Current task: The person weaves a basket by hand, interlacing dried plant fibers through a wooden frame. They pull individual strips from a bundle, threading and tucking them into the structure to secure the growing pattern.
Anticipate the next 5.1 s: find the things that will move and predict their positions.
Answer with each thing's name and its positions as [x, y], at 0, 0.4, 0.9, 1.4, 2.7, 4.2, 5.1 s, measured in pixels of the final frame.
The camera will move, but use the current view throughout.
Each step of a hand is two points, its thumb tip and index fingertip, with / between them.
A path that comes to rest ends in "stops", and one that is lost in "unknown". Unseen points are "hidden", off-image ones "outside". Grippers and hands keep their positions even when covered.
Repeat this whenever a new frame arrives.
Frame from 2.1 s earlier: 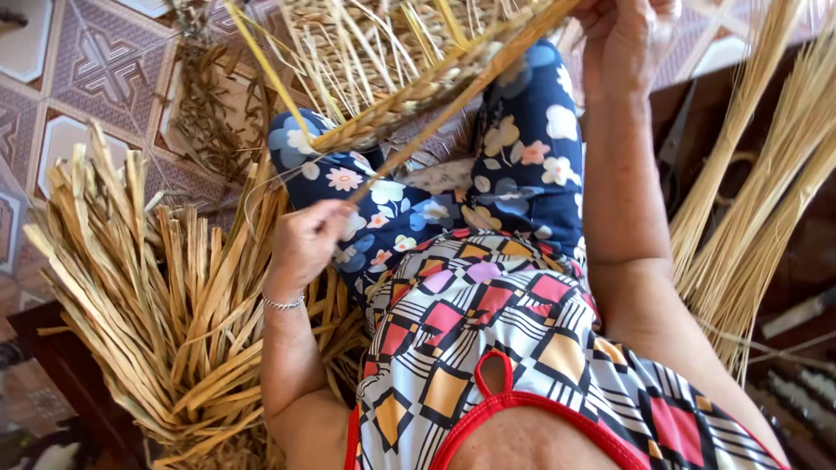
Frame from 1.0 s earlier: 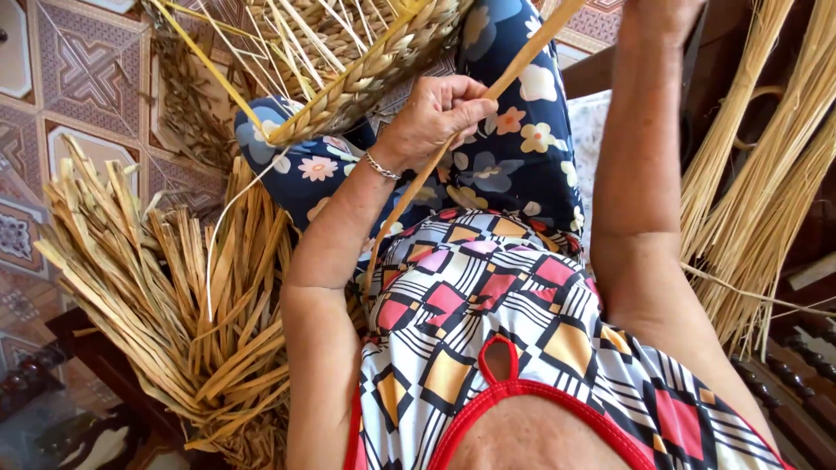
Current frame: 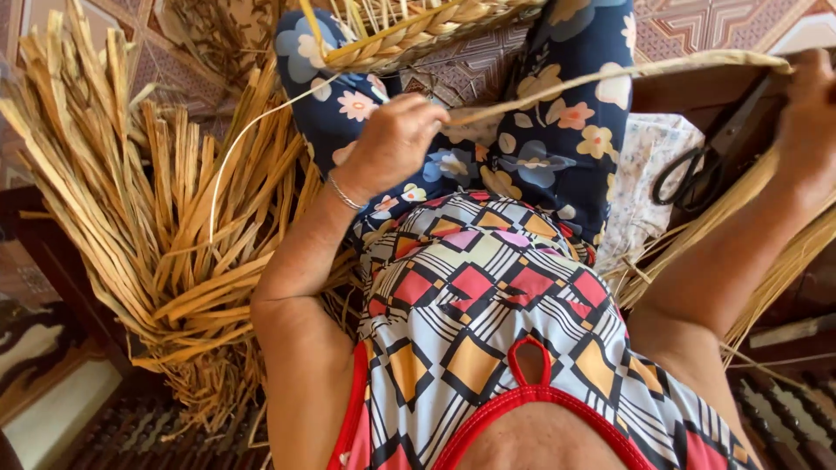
woven basket with frame: [418, 20] [418, 20] [422, 36] [450, 38] [443, 29] [434, 35] [440, 26]
long flat dried fiber strip: [607, 73] [581, 115] [539, 117] [550, 122] [531, 131] [599, 126] [294, 194]
left hand: [442, 125]/[444, 121] [421, 122]/[404, 107] [381, 82]/[370, 69] [382, 75]/[390, 67] [362, 70]/[369, 50] [392, 82]/[391, 57] [365, 83]/[369, 60]
right hand: [784, 76]/[776, 91] [448, 132]/[436, 117] [423, 95]/[396, 77] [434, 102]/[404, 74] [392, 102]/[377, 74] [703, 146]/[687, 153] [409, 90]/[405, 82]

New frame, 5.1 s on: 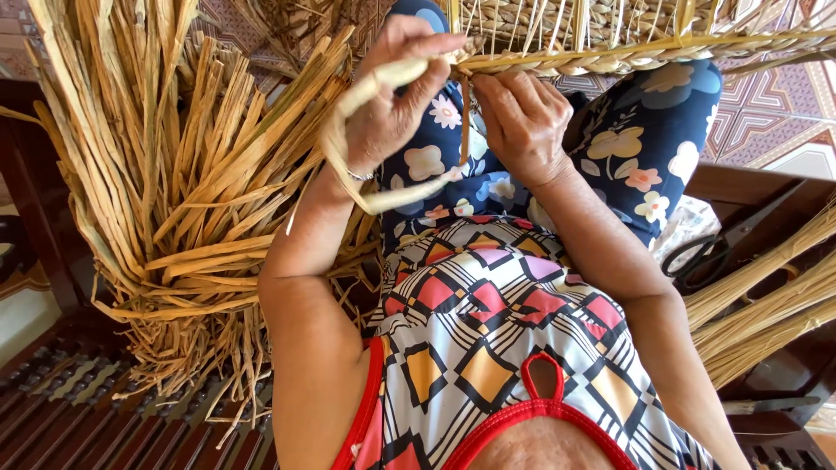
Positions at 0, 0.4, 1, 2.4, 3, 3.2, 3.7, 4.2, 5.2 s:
long flat dried fiber strip: [337, 163] [360, 167] [489, 111] [340, 133] [434, 11] [479, 65] [468, 49] [490, 69] [494, 114]
left hand: [443, 67]/[454, 43] [463, 49]/[459, 42] [484, 41]/[479, 24] [478, 57]/outside [477, 59]/[459, 52] [476, 63]/[466, 59] [465, 66]/[462, 57] [468, 82]/[470, 63] [456, 65]/[449, 39]
right hand: [479, 85]/[480, 76] [474, 81]/[488, 79] [478, 79]/[483, 66] [486, 66]/[494, 71] [541, 211]/[549, 200] [610, 238]/[606, 223] [493, 112]/[502, 93] [519, 99]/[529, 100] [519, 187]/[519, 185]

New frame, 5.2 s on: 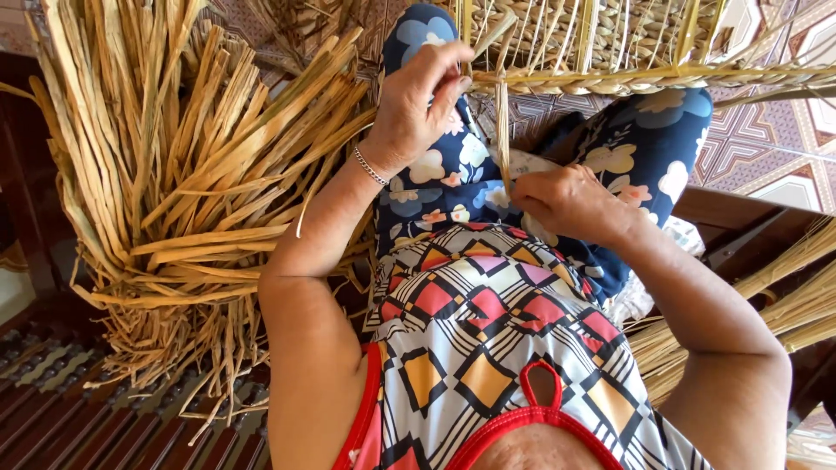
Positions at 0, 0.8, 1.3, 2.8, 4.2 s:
woven basket with frame: [594, 42] [592, 42] [591, 44] hidden [612, 19]
long flat dried fiber strip: [503, 124] [469, 172] [645, 157] hidden [615, 132]
left hand: [471, 73]/[467, 48] [476, 82]/[477, 52] [484, 87]/[480, 68] unknown
right hand: [521, 197]/[521, 195] [473, 194]/[475, 189] [667, 175]/[655, 138] [543, 47]/[538, 50] [521, 63]/[516, 49]

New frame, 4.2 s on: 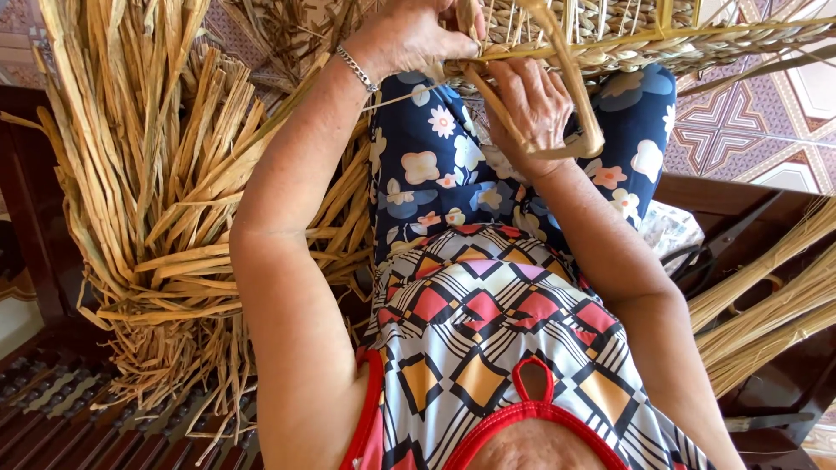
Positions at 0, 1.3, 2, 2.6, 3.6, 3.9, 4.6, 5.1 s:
woven basket with frame: [575, 31] [556, 39] [534, 46] [560, 48] [563, 46] [566, 39] [593, 33] [593, 33]
long flat dried fiber strip: [588, 137] [597, 96] [510, 120] [505, 132] [693, 51] [698, 35] [582, 133] [495, 88]
left hand: [479, 49]/[480, 34] [488, 35]/[479, 30] [449, 87]/[460, 18] [473, 86]/[471, 21] [480, 87]/[471, 74] [470, 68]/[468, 39] outside outside
right hand: [492, 77]/[486, 64] [475, 98]/[488, 101] [579, 228]/[596, 233] [502, 110]/[503, 99] [702, 86]/[717, 35] outside/[786, 35] [607, 25]/[548, 72] [505, 52]/[482, 119]

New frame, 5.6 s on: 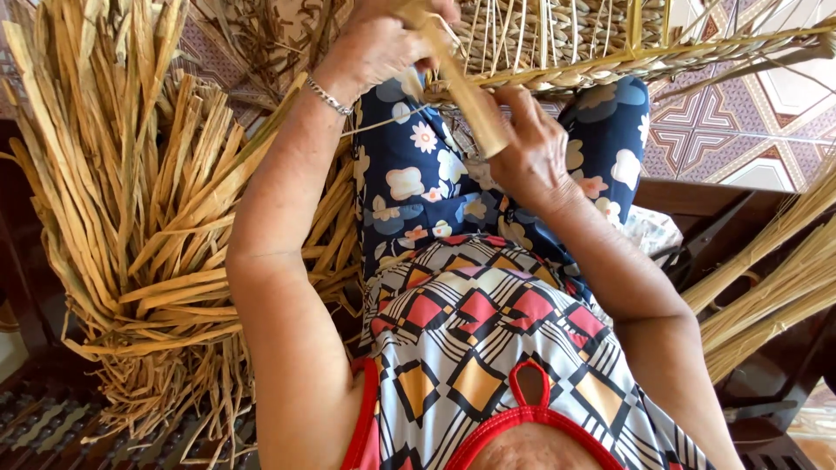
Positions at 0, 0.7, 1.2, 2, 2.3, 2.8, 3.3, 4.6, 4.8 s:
long flat dried fiber strip: [470, 104] [554, 130] [548, 121] [497, 66] [497, 115] [529, 129] [563, 150] [622, 133] [575, 140]
left hand: [449, 33]/[449, 28] [476, 79]/[476, 75] [474, 79]/[470, 63] [458, 36]/[461, 39] [463, 55]/[466, 56] [464, 86]/[480, 76] [475, 57]/[462, 69] [488, 45]/outside [499, 39]/outside
right hand: [489, 122]/[482, 90] [492, 123]/[460, 99] [487, 107]/[491, 88] [504, 117]/[512, 125] [571, 202]/[570, 204] [558, 167]/[577, 124] [522, 124]/[544, 140] [677, 79]/[665, 131] [574, 85]/[581, 140]

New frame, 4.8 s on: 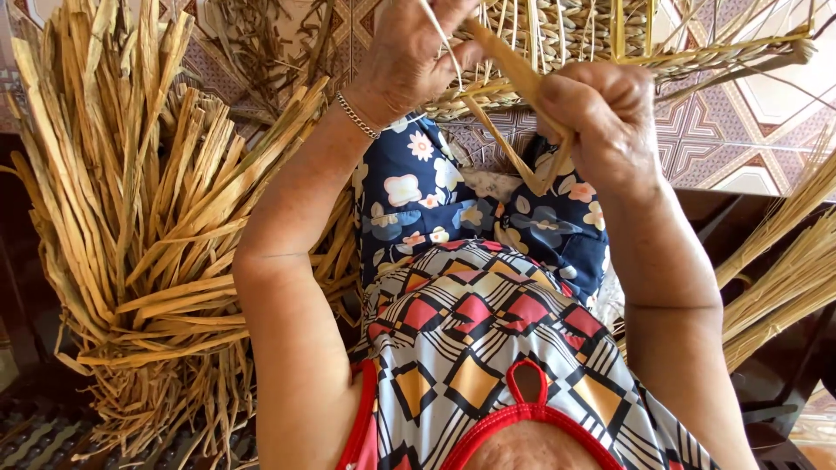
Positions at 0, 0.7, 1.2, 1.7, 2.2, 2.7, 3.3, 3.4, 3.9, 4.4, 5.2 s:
long flat dried fiber strip: [562, 137] [531, 100] [550, 105] [577, 90] [556, 71] [521, 87] [489, 152] [487, 153] [512, 152] [565, 160] [571, 174]
left hand: [488, 46]/outside [476, 78]/[483, 55] [470, 77]/[475, 67] [476, 83]/[480, 75] [480, 60]/[481, 55] [476, 38]/[475, 42] [475, 112]/[492, 44] [476, 104]/[488, 38] [469, 109]/[471, 78] [470, 106]/[467, 93] [496, 170]/[501, 159]
right hand: [559, 85]/[568, 137] [491, 120]/[476, 95] [491, 115]/[479, 90] [481, 108]/[488, 94] [480, 108]/[495, 107] [521, 161]/[532, 159] [552, 183]/[560, 146] [515, 138]/[518, 111] [520, 162]/[527, 169] [559, 173]/[558, 167] [595, 181]/[588, 164]

